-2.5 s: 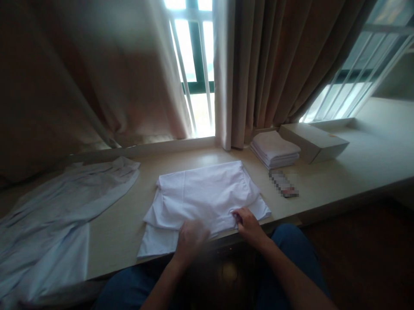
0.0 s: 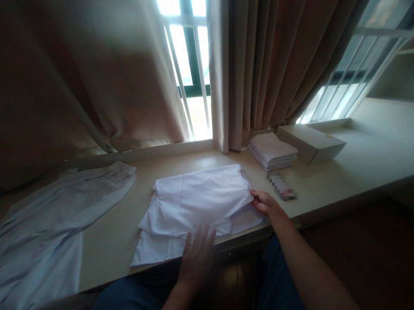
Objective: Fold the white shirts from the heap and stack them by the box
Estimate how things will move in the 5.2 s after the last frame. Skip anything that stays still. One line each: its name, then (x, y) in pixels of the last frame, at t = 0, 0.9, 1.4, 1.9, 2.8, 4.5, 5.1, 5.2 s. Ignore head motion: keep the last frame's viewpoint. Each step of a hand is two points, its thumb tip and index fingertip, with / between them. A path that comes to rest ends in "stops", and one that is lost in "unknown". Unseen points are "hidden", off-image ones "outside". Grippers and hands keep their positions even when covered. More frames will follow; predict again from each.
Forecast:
left hand: (208, 250)/(216, 232) (210, 253)/(211, 231) (144, 220)/(140, 218) (148, 216)/(145, 215) (150, 211)/(155, 210) unknown

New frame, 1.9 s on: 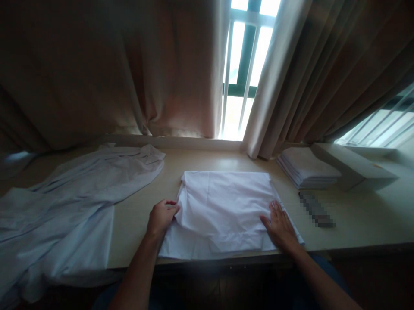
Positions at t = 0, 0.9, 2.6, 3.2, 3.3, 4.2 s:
left hand: (179, 206)/(175, 204) (183, 202)/(187, 202) unknown

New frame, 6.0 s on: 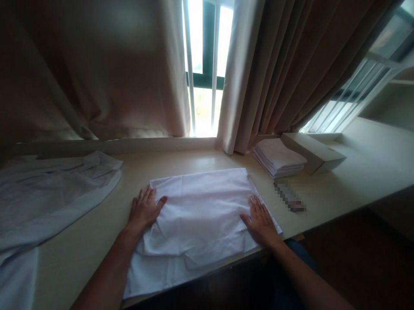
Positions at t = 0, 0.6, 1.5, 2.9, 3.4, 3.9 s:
left hand: (163, 198)/(155, 190) (154, 188)/(147, 186) (154, 185)/(147, 187) (154, 189)/(151, 183) (147, 225)/(140, 208) (110, 284)/(110, 275)

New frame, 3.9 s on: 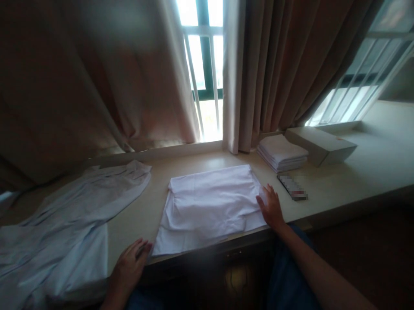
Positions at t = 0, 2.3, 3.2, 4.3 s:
white shirt: (213, 205) (212, 202) (246, 196) (245, 198)
left hand: (149, 245)/(149, 242) (175, 197)/(181, 193) (262, 183)/(259, 179) (230, 207)/(222, 200)
right hand: (259, 198)/(264, 188) (223, 189)/(216, 188) (255, 169)/(249, 175) (255, 182)/(255, 182)

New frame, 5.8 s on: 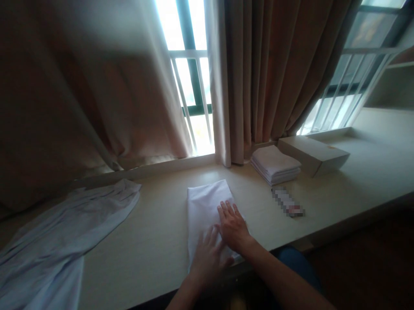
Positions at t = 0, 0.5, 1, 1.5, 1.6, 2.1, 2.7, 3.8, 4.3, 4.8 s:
left hand: (231, 260)/(229, 234) (232, 259)/(229, 232) (224, 251)/(222, 231) (210, 221)/(203, 207) (205, 215)/(201, 204) (190, 197)/(191, 196) (190, 196)/(190, 195) (209, 231)/(205, 214) (210, 232)/(205, 215) (206, 228)/(200, 207)
right hand: (220, 222)/(221, 206) (225, 225)/(230, 210) (224, 232)/(228, 215) stops

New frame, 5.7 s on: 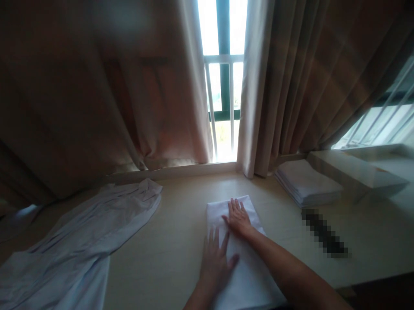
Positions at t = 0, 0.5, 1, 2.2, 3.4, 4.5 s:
left hand: (235, 256)/(228, 232) (235, 256)/(229, 233) (236, 254)/(231, 232) (236, 253)/(231, 233) (233, 251)/(228, 228) (227, 217)/(218, 206)
right hand: (224, 215)/(229, 202) (239, 211)/(247, 201) (234, 231)/(238, 215) (248, 224)/(251, 212) (203, 216)/(209, 205) (238, 209)/(248, 197)

